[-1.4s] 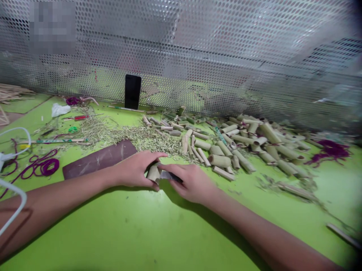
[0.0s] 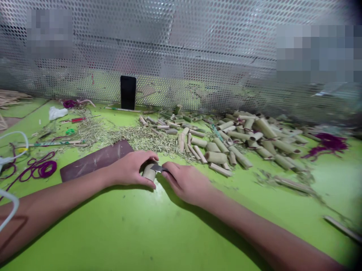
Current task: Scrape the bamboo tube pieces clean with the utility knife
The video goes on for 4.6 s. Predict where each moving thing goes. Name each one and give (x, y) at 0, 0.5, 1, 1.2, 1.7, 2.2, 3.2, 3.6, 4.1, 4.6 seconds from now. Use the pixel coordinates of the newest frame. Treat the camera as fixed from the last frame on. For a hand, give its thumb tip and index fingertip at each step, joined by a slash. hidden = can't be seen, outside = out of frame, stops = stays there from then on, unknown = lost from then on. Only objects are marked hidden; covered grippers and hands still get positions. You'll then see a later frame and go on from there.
right hand: (164, 171)/(166, 175) (162, 167)/(162, 168) (162, 168)/(164, 171) (163, 168)/(164, 172) (162, 168)/(162, 169) (163, 172)/(165, 176) (163, 171)/(164, 175) (167, 166)/(169, 169) (163, 167)/(164, 169) (164, 173)/(164, 178)

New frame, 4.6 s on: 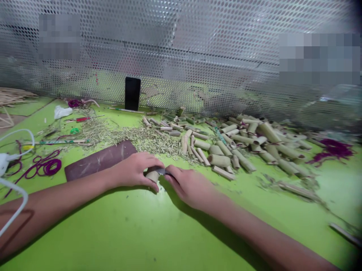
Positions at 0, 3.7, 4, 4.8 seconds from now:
red and black utility knife: (170, 175) (191, 176) (185, 169) (184, 162)
left hand: (161, 194)/(165, 170) (138, 159)/(142, 152) (140, 169)/(144, 161) (141, 172)/(154, 165)
right hand: (166, 174)/(166, 180) (212, 132)/(202, 139) (177, 163)/(174, 155) (181, 165)/(178, 163)

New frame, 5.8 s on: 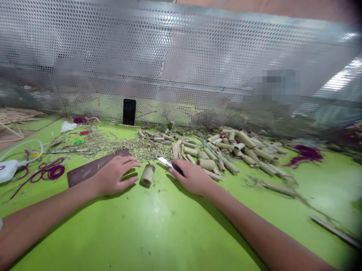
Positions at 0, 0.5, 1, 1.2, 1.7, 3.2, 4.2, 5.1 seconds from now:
red and black utility knife: (176, 169) (175, 160) (166, 169) (166, 170) (163, 171) (163, 175) (165, 176) (164, 178)
left hand: (136, 177)/(141, 168) (152, 186)/(153, 162) (154, 191)/(154, 168) (156, 193)/(155, 170) (157, 188)/(154, 172) (157, 193)/(157, 172) (157, 195)/(157, 168) (156, 197)/(155, 173)
right hand: (169, 168)/(170, 169) (171, 161)/(167, 161) (164, 170)/(162, 172) (163, 170)/(162, 172) (161, 173)/(159, 173) (161, 177)/(161, 178) (162, 178)/(161, 179) (159, 180)/(160, 181)

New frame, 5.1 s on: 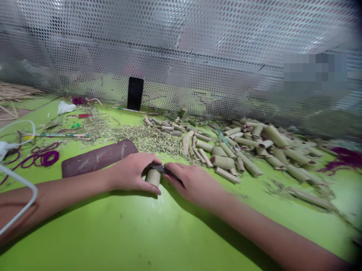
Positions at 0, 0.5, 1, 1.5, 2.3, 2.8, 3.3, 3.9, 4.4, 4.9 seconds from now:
left hand: (161, 195)/(161, 168) (160, 195)/(163, 161) (162, 195)/(162, 167) (160, 196)/(163, 169) (162, 194)/(161, 168) (161, 194)/(160, 170) (160, 197)/(166, 167) (160, 196)/(158, 167) (160, 197)/(160, 169) (160, 197)/(163, 169)

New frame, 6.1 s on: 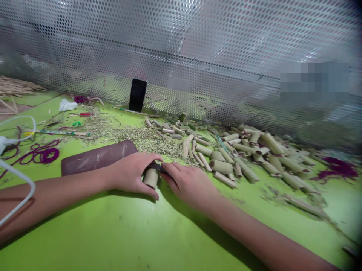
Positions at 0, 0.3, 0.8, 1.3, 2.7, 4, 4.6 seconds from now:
left hand: (158, 201)/(164, 163) (159, 199)/(159, 168) (160, 199)/(162, 167) (158, 199)/(160, 171) (159, 199)/(164, 166) (159, 200)/(162, 166) (156, 198)/(159, 167)
right hand: (162, 173)/(162, 171) (162, 172)/(161, 170) (163, 172)/(163, 174) (164, 180)/(164, 181) (167, 173)/(167, 174) (163, 171)/(162, 172) (162, 173)/(163, 176)

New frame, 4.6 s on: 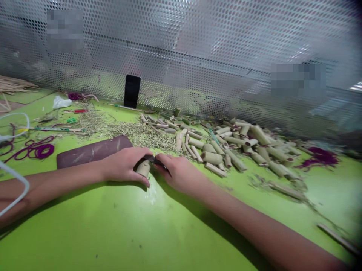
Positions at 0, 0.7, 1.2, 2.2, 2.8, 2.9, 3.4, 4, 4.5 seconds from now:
left hand: (151, 188)/(154, 159) (155, 189)/(157, 155) (155, 190)/(157, 158) (154, 187)/(156, 163) (155, 190)/(161, 156) (155, 190)/(162, 154) (154, 188)/(153, 165) (153, 189)/(155, 163) (154, 189)/(157, 163)
right hand: (156, 165)/(158, 168) (159, 164)/(160, 166) (159, 162)/(161, 166) (161, 167)/(163, 172) (157, 163)/(155, 162) (155, 163)/(154, 163) (155, 160)/(153, 163) (162, 154)/(160, 160) (166, 147)/(166, 155)

